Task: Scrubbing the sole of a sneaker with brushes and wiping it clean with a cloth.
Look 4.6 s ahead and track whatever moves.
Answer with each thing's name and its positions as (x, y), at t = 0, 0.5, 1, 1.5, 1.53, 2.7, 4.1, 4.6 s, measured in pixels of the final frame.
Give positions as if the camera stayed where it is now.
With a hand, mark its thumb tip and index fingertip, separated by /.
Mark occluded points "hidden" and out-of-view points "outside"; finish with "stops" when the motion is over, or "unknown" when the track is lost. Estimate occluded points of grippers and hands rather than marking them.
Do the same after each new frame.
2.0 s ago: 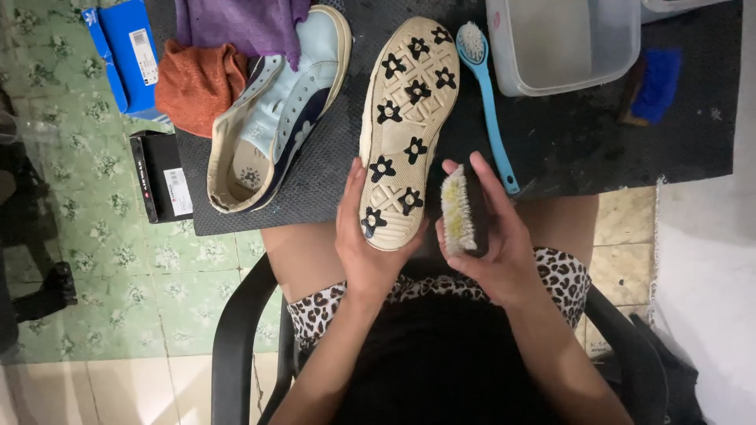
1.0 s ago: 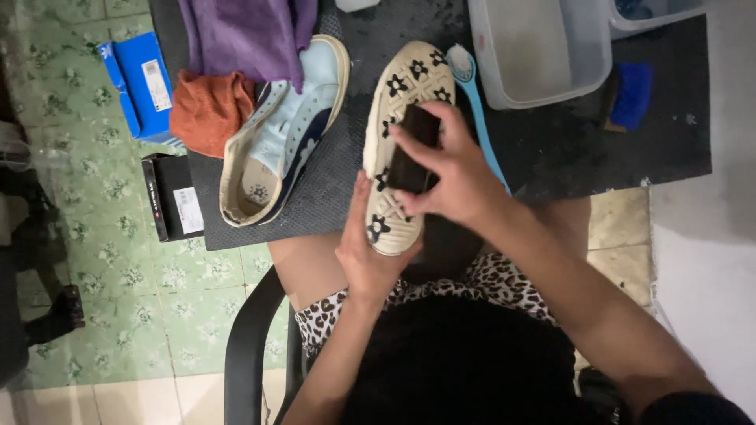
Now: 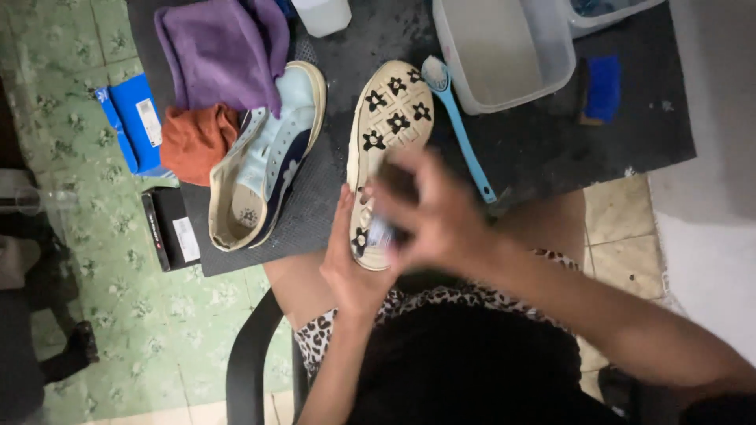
sneaker with cream flower-patterned sole: (384, 153) (378, 157) (383, 161) (382, 158) (383, 157) (383, 159) (377, 157) (367, 155)
dark block scrub brush with pale bristles: (392, 203) (414, 154) (512, 202) (405, 210) (412, 203) (535, 148) stops
light blue long-handled brush: (458, 128) (458, 128) (458, 128) (458, 128) (458, 128) (463, 126) (482, 196) (460, 147)
left hand: (407, 234)/(351, 196) (404, 239)/(344, 199) (401, 238)/(339, 198) (405, 241)/(343, 198) (403, 240)/(341, 198) (403, 236)/(334, 193) (398, 234)/(330, 190) (394, 235)/(321, 189)
right hand: (373, 251)/(363, 185) (389, 191)/(401, 120) (574, 197)/(487, 175) (384, 255)/(377, 205) (389, 250)/(388, 196) (463, 159)/(464, 136) (480, 183)/(449, 182) (460, 159)/(462, 133)

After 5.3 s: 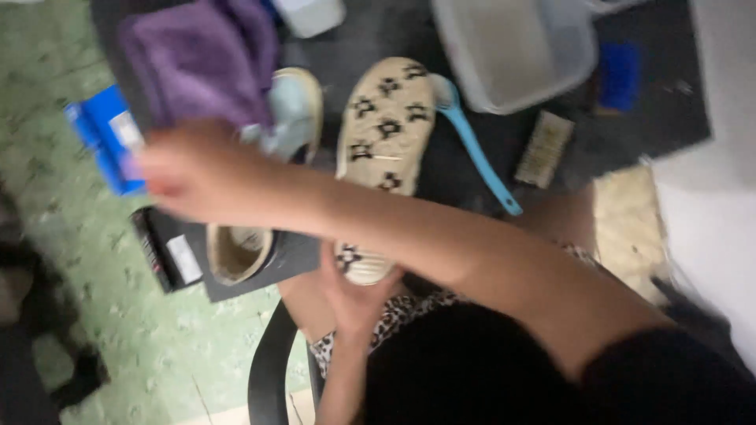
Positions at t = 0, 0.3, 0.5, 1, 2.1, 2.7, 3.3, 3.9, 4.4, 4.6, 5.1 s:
sneaker with cream flower-patterned sole: (380, 165) (378, 169) (376, 160) (381, 173) (376, 174) (372, 169) (381, 161) (376, 170) (365, 206) (371, 208) (379, 207)
light blue long-handled brush: (472, 144) (472, 144) (472, 144) (472, 144) (472, 144) (472, 144) (472, 144) (466, 139) (486, 208) (466, 217) (455, 231)
orange cloth: (163, 183) (206, 150) (135, 177) (394, 24) (411, 61) (397, 349) (141, 160) (188, 148) stops
left hand: (399, 260)/(339, 228) (400, 254)/(337, 216) (396, 255)/(326, 219) (404, 250)/(334, 215) (402, 249)/(329, 212) (369, 244)/(333, 207) (392, 253)/(339, 219) (400, 250)/(327, 210) (383, 291)/(313, 236) (382, 283)/(322, 235) (387, 285)/(338, 239)
right hand: (162, 192)/(131, 183) (170, 189)/(162, 196) (141, 188)/(123, 168) (399, 2)/(381, 14) (419, 68)/(418, 76) (366, 319)/(354, 313) (145, 143)/(141, 127) (464, 148)/(471, 137) (487, 217)/(471, 210) (468, 224)/(451, 210) (472, 246)/(442, 221)

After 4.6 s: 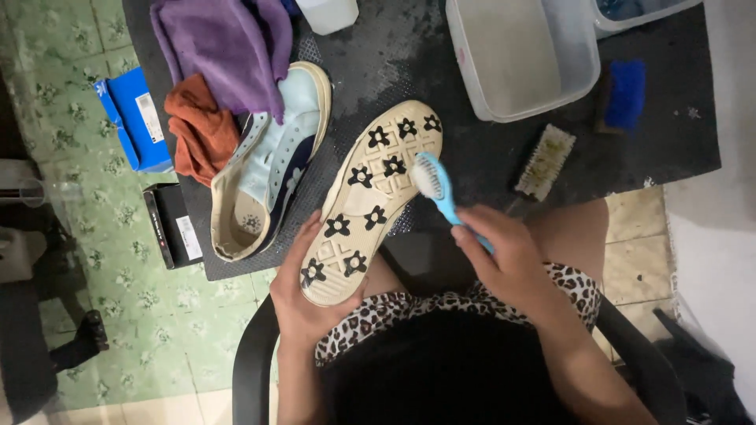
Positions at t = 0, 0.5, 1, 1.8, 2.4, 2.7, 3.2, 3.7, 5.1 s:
sneaker with cream flower-patterned sole: (366, 201) (374, 201) (375, 200) (373, 201) (368, 202) (362, 207) (351, 206) (360, 207) (355, 219)
dark block scrub brush with pale bristles: (545, 162) (545, 162) (545, 162) (545, 162) (545, 162) (545, 162) (545, 162) (550, 149) (404, 182)
light blue long-handled brush: (458, 220) (448, 233) (440, 216) (450, 231) (450, 186) (416, 65) (417, 17) (425, 62) (425, 62)
left hand: (369, 275)/(315, 222) (374, 278)/(330, 227) (375, 277)/(328, 226) (375, 275)/(322, 224) (374, 278)/(317, 225) (369, 283)/(308, 234) (366, 280)/(298, 241) (374, 287)/(311, 250) (360, 302)/(307, 243)
right hand: (459, 226)/(444, 212) (462, 249)/(435, 221) (437, 239)/(416, 211) (456, 225)/(437, 240) (439, 194)/(434, 198) (424, 81)/(417, 70) (419, 64)/(416, 23) (516, 173)/(590, 119) (401, 185)/(366, 160)

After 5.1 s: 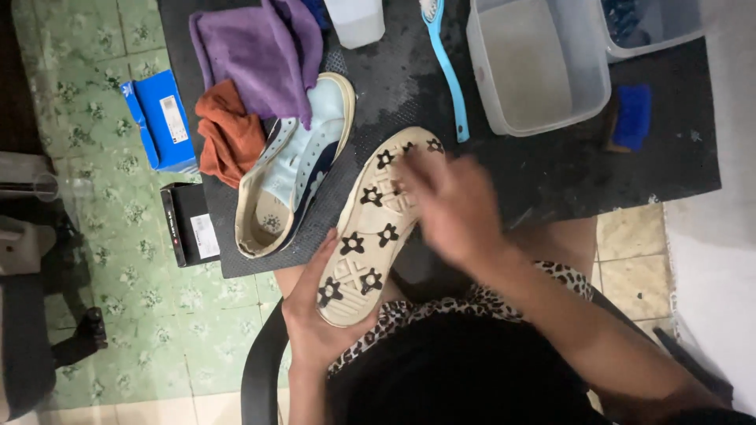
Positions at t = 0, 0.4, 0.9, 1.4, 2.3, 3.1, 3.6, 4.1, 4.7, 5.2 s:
sneaker with cream flower-patterned sole: (378, 222) (375, 212) (389, 212) (401, 210) (379, 222) (385, 209) (385, 217) (379, 218) (381, 219) (394, 220)
dark block scrub brush with pale bristles: (428, 189) (443, 225) (444, 224) (404, 276) (484, 255) (414, 166) (416, 235) (385, 246) (387, 211) (413, 209)
left hand: (380, 301)/(333, 242) (387, 291)/(314, 236) (402, 288)/(342, 236) (391, 279)/(361, 233) (386, 289)/(323, 232) (399, 280)/(348, 219) (395, 286)/(340, 229) (393, 291)/(344, 231) (396, 282)/(348, 234) (399, 287)/(358, 233)
right hand: (421, 193)/(391, 167) (458, 217)/(444, 179) (425, 260)/(449, 172) (369, 302)/(390, 229) (523, 236)/(459, 198) (385, 209)/(388, 156) (412, 294)/(411, 204) (390, 293)/(387, 218) (382, 251)/(391, 185) (395, 249)/(408, 187)

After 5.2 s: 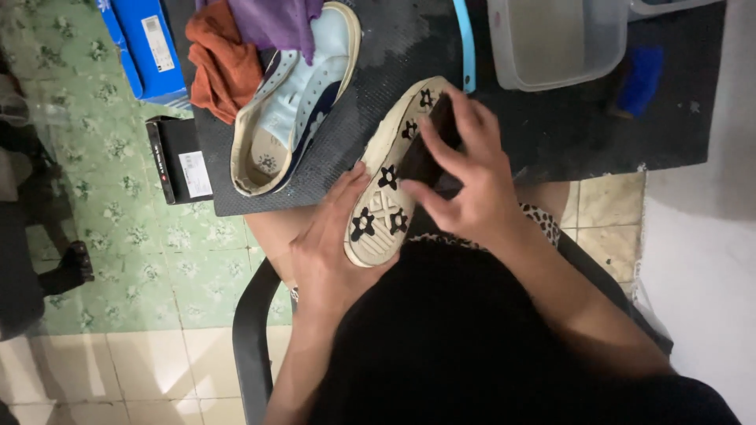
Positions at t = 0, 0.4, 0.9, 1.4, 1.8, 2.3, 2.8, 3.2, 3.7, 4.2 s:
sneaker with cream flower-patterned sole: (398, 168) (392, 165) (381, 159) (383, 162) (384, 167) (375, 157) (391, 162) (389, 163) (391, 161) (395, 161)
dark block scrub brush with pale bristles: (432, 148) (413, 182) (541, 159) (546, 127) (552, 129) stops
light blue long-handled brush: (465, 29) (465, 29) (465, 29) (465, 29) outside (531, 88) (491, 175) (463, 185) (458, 199) (460, 203)
left hand: (397, 232)/(363, 177) (393, 235)/(354, 179) (383, 226)/(326, 169) (384, 229)/(326, 173) (383, 236)/(329, 176) (374, 223)/(316, 163) (396, 227)/(338, 167) (392, 228)/(341, 172) (390, 230)/(347, 170) (396, 231)/(354, 171)
right hand: (397, 195)/(418, 133) (385, 212)/(399, 147) (511, 163)/(552, 127) (499, 145)/(519, 128) (454, 26)/outside (473, 108)/(471, 56) (466, 189)/(435, 200) (460, 200)/(441, 160) (460, 213)/(416, 178) (464, 227)/(402, 185)

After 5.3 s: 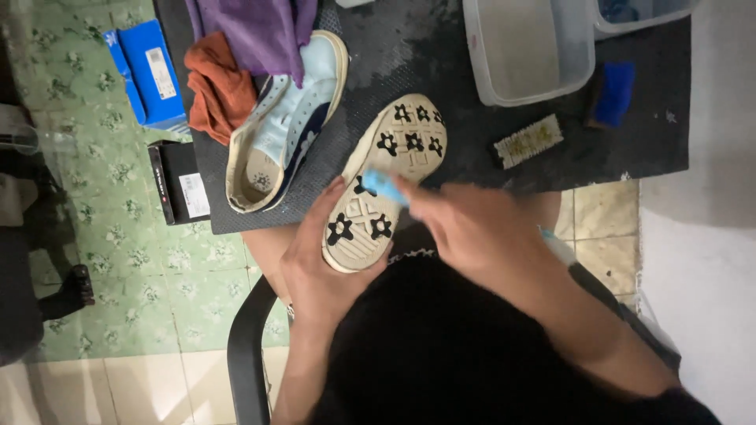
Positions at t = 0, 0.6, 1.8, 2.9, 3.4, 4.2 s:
sneaker with cream flower-patterned sole: (384, 179) (380, 182) (382, 185) (359, 186) (358, 180) (366, 171)
dark block scrub brush with pale bristles: (528, 142) (528, 142) (528, 142) (528, 142) (520, 145) (336, 197)
light blue long-handled brush: (443, 213) (454, 235) (467, 276) outside (430, 35) (430, 35)
left hand: (386, 242)/(337, 186) (379, 242)/(335, 185) (385, 244)/(337, 189) (367, 242)/(306, 197) (364, 237)/(302, 186) (376, 231)/(312, 177)
right hand: (429, 223)/(388, 173) (437, 243)/(388, 204) (458, 284)/(411, 247) (434, 18)/outside (547, 177)/(524, 126) (342, 223)/(316, 176)

